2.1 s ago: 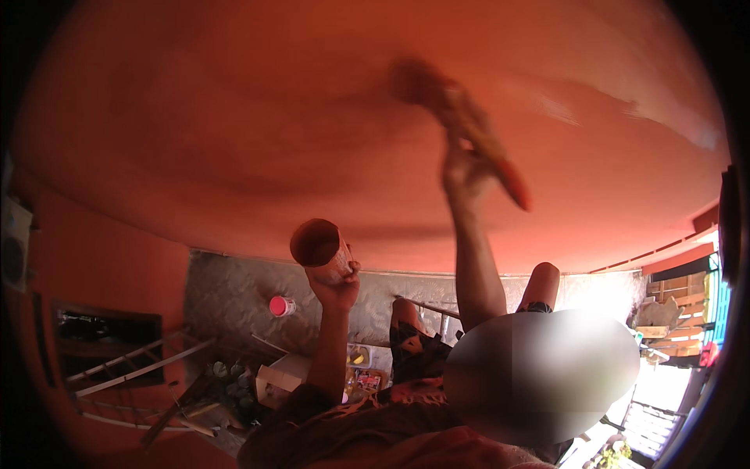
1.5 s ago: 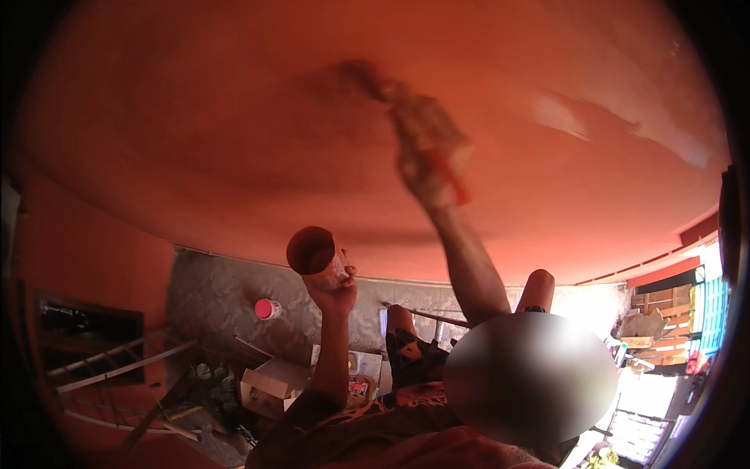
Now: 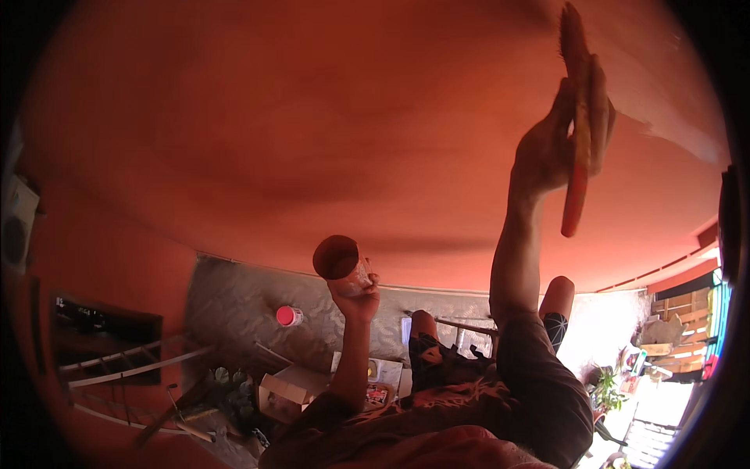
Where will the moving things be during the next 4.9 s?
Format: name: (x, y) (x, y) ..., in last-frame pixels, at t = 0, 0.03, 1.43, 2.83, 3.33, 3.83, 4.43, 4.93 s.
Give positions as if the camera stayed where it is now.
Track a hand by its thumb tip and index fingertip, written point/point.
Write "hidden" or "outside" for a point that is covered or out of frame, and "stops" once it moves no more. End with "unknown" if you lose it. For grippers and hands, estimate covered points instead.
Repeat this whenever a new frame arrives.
orange-stained plastic paint cup: (341, 263) (341, 263) (347, 254) (355, 250) (363, 252) (387, 260) (383, 259) (371, 255)
wide paintbrush with wooden handle: (578, 111) (575, 113) (655, 221) (643, 200) (672, 206) (655, 198) (488, 206) (694, 204)
left hand: (327, 274)/(353, 255) (328, 274)/(354, 255) (335, 262)/(370, 248) (343, 261)/(382, 248) (354, 266)/(388, 249) (379, 269)/(417, 257) (373, 267)/(411, 257) (364, 263)/(398, 250)
right hand: (532, 76)/(544, 57) (562, 78)/(578, 62) (661, 209)/(664, 200) (641, 179)/(661, 176) (677, 201)/(676, 190) (657, 196)/(656, 171) (492, 208)/(501, 165) (697, 195)/(700, 188)

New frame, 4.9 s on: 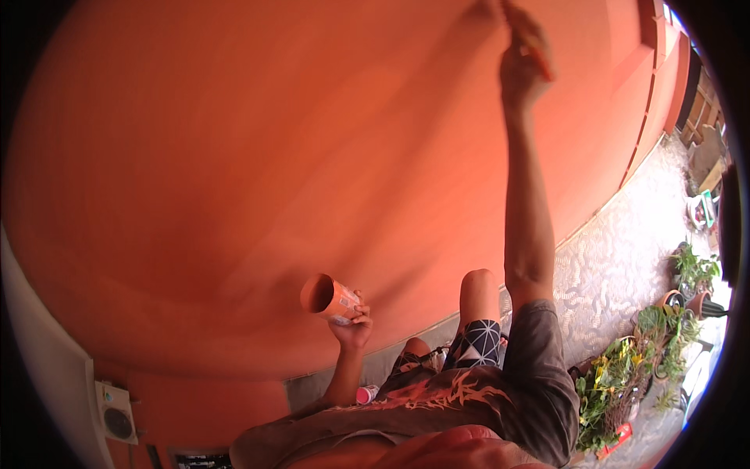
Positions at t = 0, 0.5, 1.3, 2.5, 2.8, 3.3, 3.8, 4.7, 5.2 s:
orange-stained plastic paint cup: (329, 299) (331, 295) (335, 302) (341, 299) (341, 302) (343, 307) (338, 304) (360, 302) (308, 286)
wide paintbrush with wooden handle: (524, 35) (525, 1) (573, 5) outside outside outside outside (439, 153) (330, 106)
left hand: (328, 306)/(347, 288) (330, 304)/(353, 286) (334, 311)/(353, 290) (336, 308)/(364, 289) (338, 309)/(360, 290) (335, 317)/(362, 296) (327, 317)/(368, 290) (333, 313)/(377, 286) (271, 300)/(308, 271)
right hand: (514, 24)/(512, 14) outside outside outside outside outside outside (434, 144)/(429, 147) (343, 89)/(340, 105)

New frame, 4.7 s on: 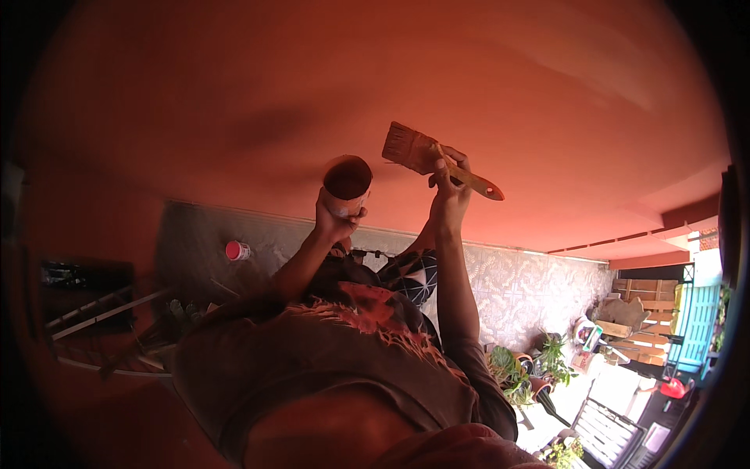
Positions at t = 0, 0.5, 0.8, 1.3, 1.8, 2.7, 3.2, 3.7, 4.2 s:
orange-stained plastic paint cup: (346, 185) (329, 162) (304, 168) (244, 255) (205, 351) (250, 252) (250, 241) (248, 237) (260, 238)
wide paintbrush with wooden handle: (439, 161) (413, 109) (449, 148) (409, 281) (383, 345) (364, 291) (356, 289) (350, 285) (350, 284)
left hand: (326, 181)/(361, 183) (301, 156)/(334, 154) (277, 161)/(313, 153) (233, 234)/(268, 233) (202, 310)/(242, 338) (265, 224)/(288, 251) (268, 219)/(289, 238) (267, 217)/(286, 238) (274, 233)/(290, 236)
right hand: (439, 158)/(439, 152) (425, 113)/(418, 111) (452, 143)/(461, 129) (405, 269)/(409, 262) (374, 343)/(386, 333) (351, 293)/(361, 283) (340, 294)/(351, 282) (335, 288)/(350, 277) (344, 281)/(354, 276)

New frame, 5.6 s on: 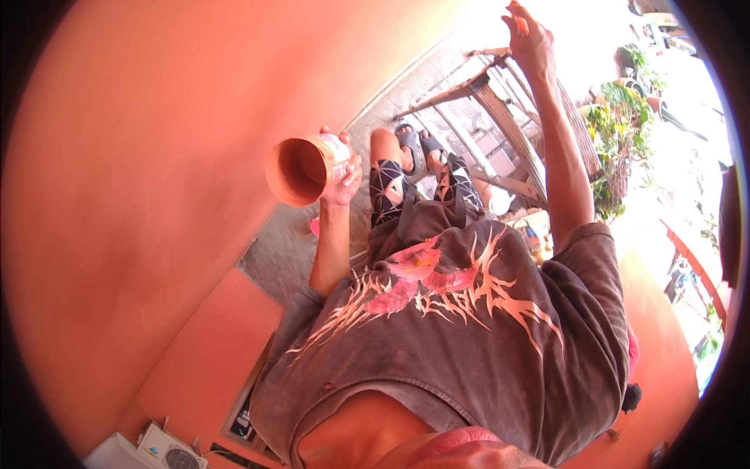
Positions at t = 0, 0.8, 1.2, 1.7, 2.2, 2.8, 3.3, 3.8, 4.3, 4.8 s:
orange-stained plastic paint cup: (308, 169) (310, 99) (313, 79) (319, 83) (310, 79) (308, 83) (318, 79) (320, 84) (324, 83) (342, 66)
wide paintbrush with wooden handle: (518, 16) (518, 23) (517, 29) (510, 10) outside (236, 77) (278, 83) (281, 95) (284, 82) (293, 56)
left hand: (311, 151)/(324, 126) (291, 105)/(320, 78) (291, 81)/(322, 58) (297, 96)/(325, 69) (285, 98)/(309, 70) (277, 98)/(301, 73) (281, 96)/(312, 62) (281, 106)/(306, 66) (285, 98)/(304, 64) (300, 85)/(329, 59)
right hand: (508, 17)/(514, 9) (508, 21)/(509, 7) (510, 23)/(504, 9) (505, 8)/(495, 4) outside (225, 66)/(221, 61) (272, 106)/(282, 73) (284, 121)/(275, 95) (288, 108)/(286, 83) (286, 66)/(295, 49)

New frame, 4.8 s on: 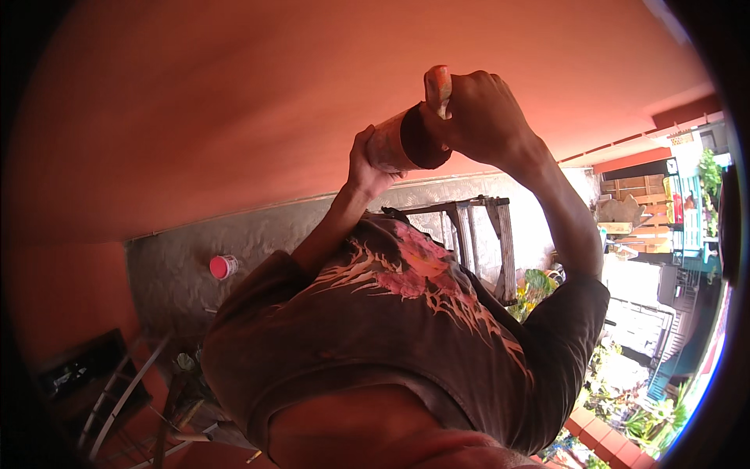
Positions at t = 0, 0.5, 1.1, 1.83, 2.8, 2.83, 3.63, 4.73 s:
orange-stained plastic paint cup: (405, 138) (410, 135) (409, 142) (406, 126) (352, 89) (346, 92) (296, 104) (271, 121)
wide paintbrush with wooden handle: (437, 103) (439, 105) (450, 124) (446, 104) (480, 0) outside (601, 1) outside
left hand: (363, 124)/(401, 126) (370, 119)/(407, 121) (371, 120)/(403, 123) (371, 111)/(408, 119) (323, 93)/(357, 85) (318, 96)/(352, 86) (271, 115)/(306, 98) (250, 140)/(278, 119)
right hand: (430, 104)/(439, 101) (436, 104)/(430, 99) (463, 123)/(450, 129) (435, 103)/(438, 93) (499, 18)/(489, 7) (500, 5)/outside outside outside

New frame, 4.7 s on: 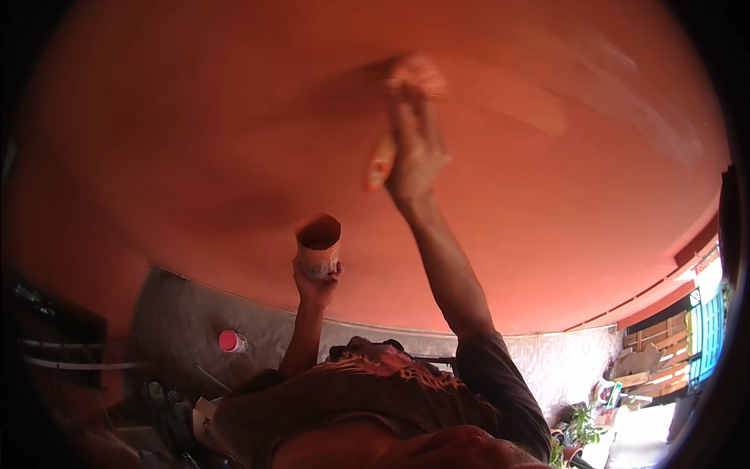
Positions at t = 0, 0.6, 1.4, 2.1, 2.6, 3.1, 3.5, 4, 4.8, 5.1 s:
orange-stained plastic paint cup: (318, 245) (325, 249) (321, 253) (324, 257) (324, 258) (326, 257) (328, 260) (318, 259) stops
wide paintbrush with wooden handle: (400, 117) (559, 136) (444, 65) (299, 58) (296, 14) (348, 108) (332, 113) (277, 103) (235, 112) (358, 188)
left hand: (297, 253)/(324, 246) (302, 254)/(324, 246) (300, 262)/(322, 251) (303, 265)/(323, 255) (303, 267)/(324, 256) (305, 265)/(327, 255) (306, 268)/(328, 258) (300, 268)/(319, 255) stops
right hand: (384, 132)/(394, 88) (540, 104)/(538, 90) (416, 58)/(418, 41) (292, 63)/(286, 54) (302, 38)/(299, 30) (351, 115)/(350, 114) (336, 113)/(324, 112) (291, 108)/(277, 101) (246, 115)/(240, 113) (347, 207)/(358, 190)

